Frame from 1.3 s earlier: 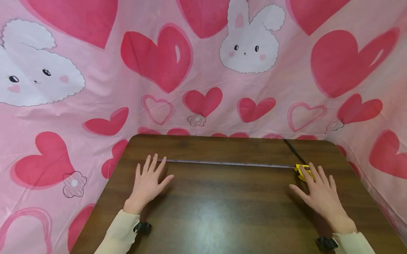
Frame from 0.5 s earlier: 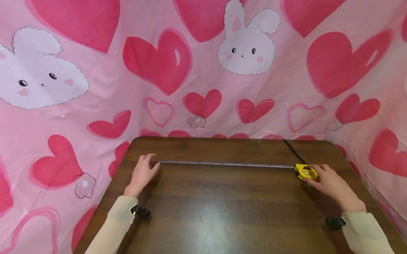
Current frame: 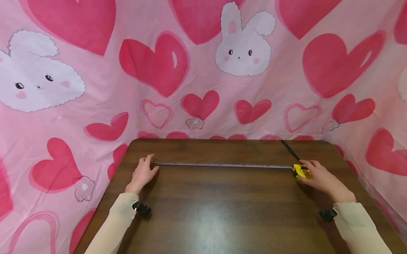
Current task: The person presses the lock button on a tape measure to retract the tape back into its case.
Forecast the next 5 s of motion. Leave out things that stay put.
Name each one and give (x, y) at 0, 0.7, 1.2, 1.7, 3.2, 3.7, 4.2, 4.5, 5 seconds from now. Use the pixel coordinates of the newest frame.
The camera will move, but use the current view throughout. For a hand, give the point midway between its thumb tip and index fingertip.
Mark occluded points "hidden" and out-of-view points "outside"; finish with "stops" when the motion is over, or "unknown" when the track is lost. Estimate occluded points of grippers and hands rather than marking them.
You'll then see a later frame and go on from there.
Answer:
right hand: (302, 172) (300, 173) (299, 174) (296, 175) (300, 185) (300, 184) (298, 176) stops

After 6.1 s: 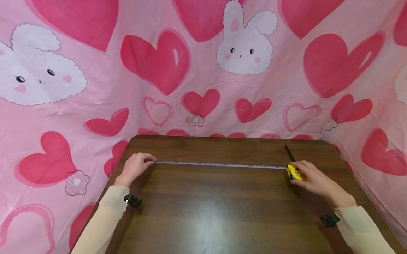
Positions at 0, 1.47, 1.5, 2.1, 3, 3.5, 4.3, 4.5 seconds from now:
yellow tape measure: (294, 173) (290, 172) (290, 172) (288, 172) (283, 172) (281, 173) stops
left hand: (153, 163) (156, 163) (155, 163) (158, 164) (160, 164) (163, 164) stops
right hand: (292, 175) (289, 173) (289, 173) (287, 174) (282, 173) (281, 174) stops

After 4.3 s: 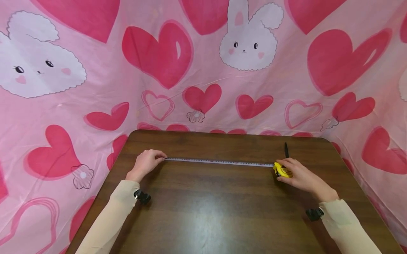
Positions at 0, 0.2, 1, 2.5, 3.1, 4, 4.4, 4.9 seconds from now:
yellow tape measure: (280, 170) (280, 170) (277, 170) (272, 169) (270, 169) stops
right hand: (279, 172) (278, 172) (275, 171) (269, 170) (268, 170) stops

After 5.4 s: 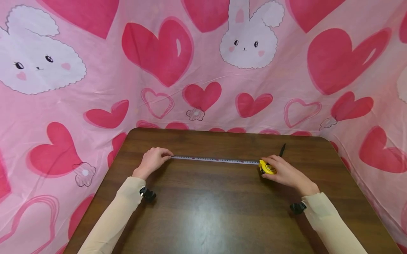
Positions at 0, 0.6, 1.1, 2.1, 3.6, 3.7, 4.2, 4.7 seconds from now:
left hand: (171, 157) (172, 158) (174, 159) (176, 158) (179, 159) stops

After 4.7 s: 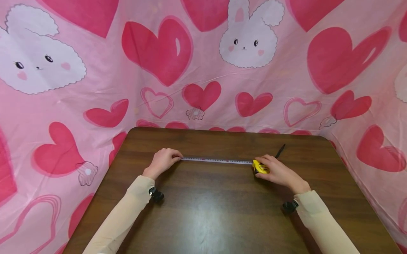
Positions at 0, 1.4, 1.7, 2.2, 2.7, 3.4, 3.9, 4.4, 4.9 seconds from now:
yellow tape measure: (259, 167) (258, 166) (257, 166) (256, 167) (254, 166) (251, 166) (250, 166) (248, 166) (244, 166)
left hand: (181, 159) (183, 159) (184, 159) (185, 160) (187, 160) (192, 160) (195, 160) (198, 160) (204, 162)
right hand: (257, 169) (255, 168) (255, 168) (253, 168) (251, 168) (248, 168) (247, 168) (245, 168) (241, 169)

